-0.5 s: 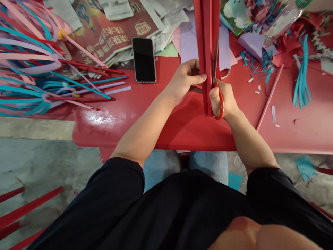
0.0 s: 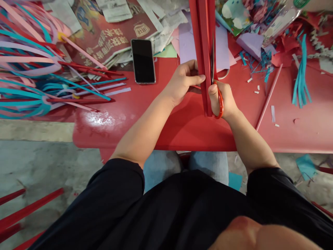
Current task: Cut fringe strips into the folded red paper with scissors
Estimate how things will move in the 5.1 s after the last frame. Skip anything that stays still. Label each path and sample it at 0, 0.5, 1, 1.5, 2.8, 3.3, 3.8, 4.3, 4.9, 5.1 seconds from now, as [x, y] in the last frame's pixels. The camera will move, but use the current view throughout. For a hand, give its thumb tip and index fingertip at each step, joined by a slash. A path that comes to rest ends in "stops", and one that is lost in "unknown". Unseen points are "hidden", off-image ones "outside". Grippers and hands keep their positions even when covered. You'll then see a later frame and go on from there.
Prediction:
folded red paper: [204, 49] [201, 48] [192, 51] [195, 53] [199, 61] [197, 62] [192, 66] [195, 70] [197, 75] [198, 75]
scissors with red and yellow handles: [214, 82] [213, 80] [207, 84] [209, 87] [211, 84] [209, 84] [205, 84] [208, 87] stops
left hand: [210, 77]/[204, 75] [207, 75]/[204, 70] [198, 47]/[196, 55] [200, 56]/[200, 61] [204, 70]/[204, 72] [205, 70]/[202, 72] [189, 58]/[192, 63] [198, 59]/[196, 67] [200, 67]/[201, 69] [200, 67]/[201, 69]
right hand: [209, 85]/[211, 96] [206, 89]/[214, 95] [198, 97]/[212, 98] [206, 99]/[201, 100] [207, 88]/[209, 99] [205, 86]/[210, 98] [200, 93]/[208, 100] [205, 93]/[204, 100] [203, 91]/[209, 99] [203, 92]/[209, 100]

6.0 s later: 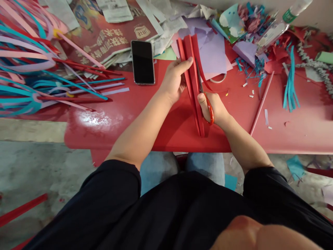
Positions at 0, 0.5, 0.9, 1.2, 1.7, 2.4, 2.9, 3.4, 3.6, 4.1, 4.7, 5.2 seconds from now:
folded red paper: [193, 82] [199, 90] [201, 92] [200, 92] [200, 91] [202, 97] [192, 90] [193, 90] [199, 81] [215, 62] [170, 35] [162, 32]
scissors with red and yellow handles: [202, 91] [208, 90] [209, 89] [209, 89] [209, 88] [212, 86] [222, 80] [214, 82] [223, 76] [239, 69] [213, 77] [199, 90]
left hand: [191, 50]/[194, 65] [203, 69]/[203, 74] [205, 74]/[205, 78] [205, 74]/[204, 78] [204, 71]/[202, 76] [208, 79]/[206, 82] [199, 67]/[197, 73] [197, 64]/[195, 69] [203, 74]/[202, 76] [209, 100]/[209, 93] [183, 49]/[184, 53] [182, 50]/[180, 49]
right hand: [197, 96]/[207, 105] [201, 91]/[207, 104] [203, 89]/[208, 104] [202, 90]/[209, 104] [201, 92]/[211, 103] [205, 94]/[211, 102] [206, 78]/[210, 91] [196, 95]/[206, 84] [203, 83]/[213, 78] [219, 67]/[230, 69] [210, 77]/[206, 83] [207, 94]/[194, 97]

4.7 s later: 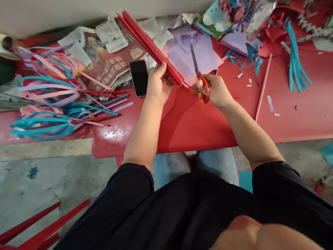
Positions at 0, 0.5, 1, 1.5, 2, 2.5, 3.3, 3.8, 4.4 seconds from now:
folded red paper: [153, 50] [146, 50] [150, 52] [158, 52] [159, 52] [159, 52] [163, 51] [174, 53] [177, 54]
scissors with red and yellow handles: [199, 77] [186, 92] [182, 92] [183, 91] [183, 92] [183, 91] [184, 92] [188, 91] [189, 87]
left hand: [167, 59]/[170, 61] [166, 60]/[165, 60] [171, 66]/[165, 63] [176, 74]/[173, 64] [175, 74]/[173, 63] [174, 74]/[173, 64] [173, 71]/[172, 65] [181, 78]/[180, 73] [185, 81]/[184, 75]
right hand: [194, 78]/[196, 83] [190, 95]/[185, 99] [186, 101]/[183, 99] [180, 97]/[185, 104] [180, 96]/[191, 108] [179, 96]/[191, 108] [186, 103]/[182, 99] [189, 100]/[183, 97] [186, 94]/[192, 102]

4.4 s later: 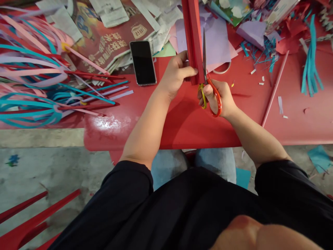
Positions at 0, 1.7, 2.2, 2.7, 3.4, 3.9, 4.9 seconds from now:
folded red paper: [193, 36] [195, 38] [202, 41] [197, 42] [190, 44] [185, 38] [189, 43]
scissors with red and yellow handles: [205, 78] [207, 78] [212, 74] [209, 75] [206, 80] stops
left hand: [198, 71]/[197, 63] [197, 78]/[200, 71] [206, 88]/[204, 81] [204, 75]/[199, 63] [199, 60]/[194, 59] [194, 61]/[192, 62] [196, 67]/[198, 65]
right hand: [204, 86]/[203, 96] [210, 86]/[203, 93] [213, 79]/[207, 90] [205, 87]/[210, 93] [204, 92]/[209, 98] [202, 94]/[210, 98] [206, 88]/[213, 98]

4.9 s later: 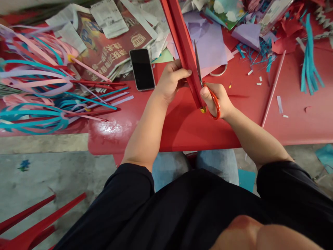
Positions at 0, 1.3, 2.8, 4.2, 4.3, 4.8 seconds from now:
folded red paper: [184, 49] [186, 49] [189, 55] stops

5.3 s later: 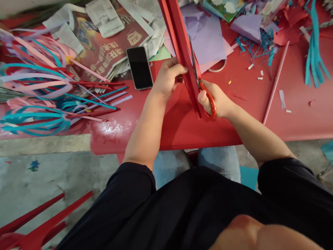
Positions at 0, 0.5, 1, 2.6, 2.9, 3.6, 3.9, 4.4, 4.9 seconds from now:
folded red paper: [183, 53] [191, 60] [191, 65] [186, 71] [192, 78] [200, 87] [200, 87] [200, 87] [191, 82]
scissors with red and yellow handles: [199, 82] [203, 78] [203, 77] hidden [199, 80] [204, 79] [203, 78] [204, 77] [207, 70]
left hand: [186, 68]/[187, 69] [194, 80]/[194, 82] [195, 85]/[197, 86] [184, 52]/[180, 60] [188, 58]/[186, 65] [199, 71]/[195, 74] [195, 72]/[194, 75] [193, 71]/[191, 75] [189, 54]/[185, 64]
right hand: [195, 96]/[204, 97] [203, 89]/[208, 93] [199, 89]/[210, 95] unknown

